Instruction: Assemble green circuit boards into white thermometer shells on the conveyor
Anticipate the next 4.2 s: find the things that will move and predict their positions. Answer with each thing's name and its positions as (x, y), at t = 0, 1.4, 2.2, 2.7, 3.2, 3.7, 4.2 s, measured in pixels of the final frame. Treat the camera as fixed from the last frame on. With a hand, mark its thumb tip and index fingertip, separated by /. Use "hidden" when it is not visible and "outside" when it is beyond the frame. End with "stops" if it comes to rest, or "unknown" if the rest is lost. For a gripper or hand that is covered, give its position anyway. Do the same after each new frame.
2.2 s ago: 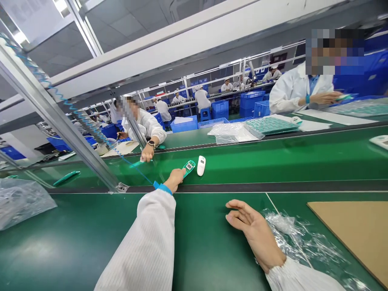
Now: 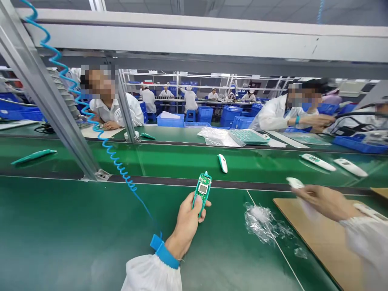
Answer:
green thermometer body with circuit board: (202, 192) (228, 197) (223, 200) (213, 199) (220, 200) (217, 193) hidden
white thermometer front shell: hidden (216, 207) (218, 209) (213, 208) (216, 209) (207, 200) (177, 155)
left hand: (203, 193)/(206, 195) (217, 211)/(213, 207) (216, 214)/(216, 206) (217, 215)/(210, 208) (218, 217)/(212, 209) (205, 202)/(201, 198) (176, 157)/(171, 158)

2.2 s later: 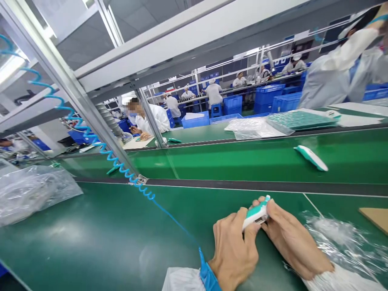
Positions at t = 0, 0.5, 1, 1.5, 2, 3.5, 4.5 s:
green thermometer body with circuit board: (255, 211) (245, 207) (253, 209) (238, 200) hidden hidden hidden
white thermometer front shell: (256, 218) (249, 216) (254, 218) (242, 206) (203, 156) (217, 156) (217, 156)
left hand: (255, 224)/(254, 214) (257, 225)/(247, 215) (259, 228)/(250, 216) (240, 208)/(235, 203) (202, 158)/(197, 159) (203, 170)/(199, 168) (203, 170)/(197, 167)
right hand: (268, 200)/(256, 200) (259, 203)/(247, 198) (258, 207)/(249, 199) (260, 203)/(252, 196) (255, 211)/(253, 198) (256, 212)/(255, 199) (260, 221)/(256, 202)

